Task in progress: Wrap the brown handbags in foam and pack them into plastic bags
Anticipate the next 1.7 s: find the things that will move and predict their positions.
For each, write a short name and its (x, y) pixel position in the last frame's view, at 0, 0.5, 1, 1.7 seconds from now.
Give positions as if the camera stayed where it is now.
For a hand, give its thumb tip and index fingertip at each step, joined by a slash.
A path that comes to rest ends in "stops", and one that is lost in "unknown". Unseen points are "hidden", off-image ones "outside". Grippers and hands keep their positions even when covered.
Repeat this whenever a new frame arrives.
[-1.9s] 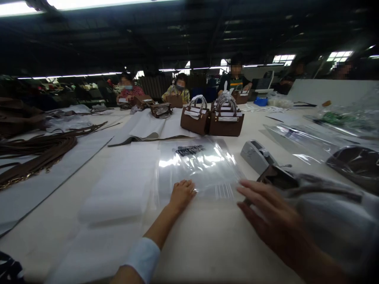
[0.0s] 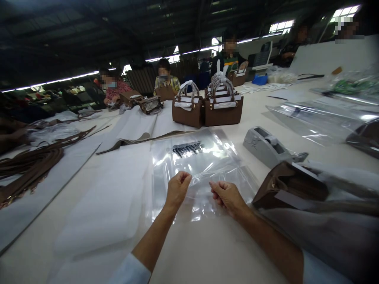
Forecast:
left hand: (191, 176)/(191, 180) (201, 194)/(203, 192) (188, 176)/(188, 181) (187, 173)/(185, 179)
right hand: (211, 180)/(214, 192) (206, 178)/(208, 186) (197, 192)/(203, 204) (204, 193)/(206, 196)

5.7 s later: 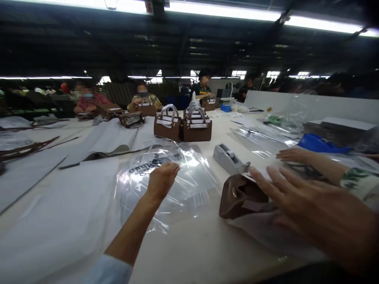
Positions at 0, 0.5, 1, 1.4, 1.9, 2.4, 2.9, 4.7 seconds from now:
clear printed plastic bag: (166, 183) (158, 183) (166, 210) (169, 207) (165, 203) (155, 201) (150, 189) (159, 191)
foam-wrapped brown handbag: (261, 211) (245, 229) (222, 250) (219, 237) (187, 209) (176, 199) (176, 187) (176, 187)
white cardboard sheet: hidden (300, 199) (300, 199) (300, 199) (300, 199) (300, 199) (285, 190) (236, 248)
left hand: (179, 168)/(179, 169) (182, 169)/(179, 173) (195, 234)/(184, 251) (229, 247)/(227, 257) (262, 239)/(258, 243) (222, 203)/(224, 210) (245, 228)/(248, 221) (190, 219)/(191, 210)

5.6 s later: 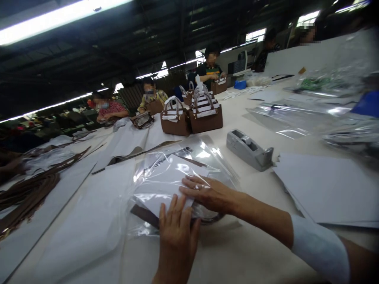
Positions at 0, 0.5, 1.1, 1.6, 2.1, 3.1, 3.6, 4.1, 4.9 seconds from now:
clear printed plastic bag: (172, 188) (168, 185) (163, 182) (163, 182) (163, 182) (163, 182) (163, 182) (166, 187) (157, 182)
foam-wrapped brown handbag: (172, 193) (170, 191) (169, 189) (169, 189) (169, 189) (169, 189) (169, 189) (170, 196) (163, 183)
white cardboard sheet: (169, 183) (165, 182) (160, 181) (160, 181) (160, 181) (160, 181) (160, 181) (164, 184) (150, 171)
white cardboard sheet: (329, 188) (321, 182) (329, 177) (333, 173) (355, 151) (345, 170) (344, 167) (304, 179) (236, 198)
right hand: (192, 200)/(180, 194) (347, 228)/(316, 188) (326, 215)/(311, 189) (330, 219)/(313, 188) outside/(373, 166) (371, 193)/(363, 188) outside/(358, 180) unknown

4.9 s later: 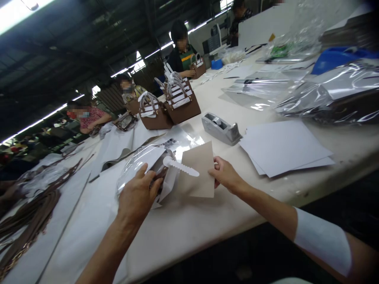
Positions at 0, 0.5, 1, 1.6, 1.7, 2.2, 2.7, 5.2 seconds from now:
clear printed plastic bag: (148, 175) (149, 174) (146, 179) (159, 194) (156, 192) (151, 158) (185, 190) (166, 173)
foam-wrapped brown handbag: (153, 175) (152, 175) (150, 181) (157, 200) (155, 198) (148, 167) (183, 199) (166, 180)
white cardboard sheet: (197, 171) (176, 181) (167, 184) hidden hidden hidden hidden hidden
left hand: (158, 178)/(156, 179) (147, 178)/(147, 177) (136, 187)/(137, 189) (102, 200)/(96, 195) (96, 202)/(94, 205) outside (76, 144)/(72, 155) (113, 142)/(129, 142)
right hand: (210, 174)/(208, 165) (182, 177)/(181, 174) (164, 175)/(166, 179) (142, 161)/(157, 167) (141, 161)/(157, 167) (85, 109)/(107, 101) (135, 156)/(155, 141) (162, 145)/(168, 143)

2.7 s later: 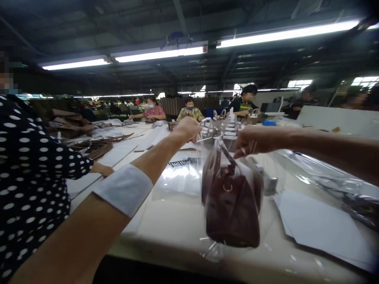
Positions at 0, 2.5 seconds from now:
clear printed plastic bag: (232, 193) (229, 174)
foam-wrapped brown handbag: (232, 197) (227, 178)
right hand: (236, 155)/(251, 154) (238, 158)/(238, 159)

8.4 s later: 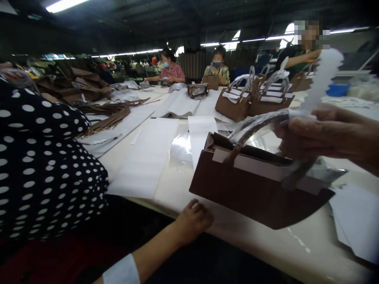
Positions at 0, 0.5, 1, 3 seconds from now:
brown handbag with wrapped handles: hidden (222, 178) (223, 168) (227, 163)
white foam sheet: (203, 138) (206, 154) (209, 151) (212, 104)
left hand: (209, 223)/(215, 220) (192, 216)/(200, 212) (192, 213)/(191, 204) (206, 81)/(202, 84)

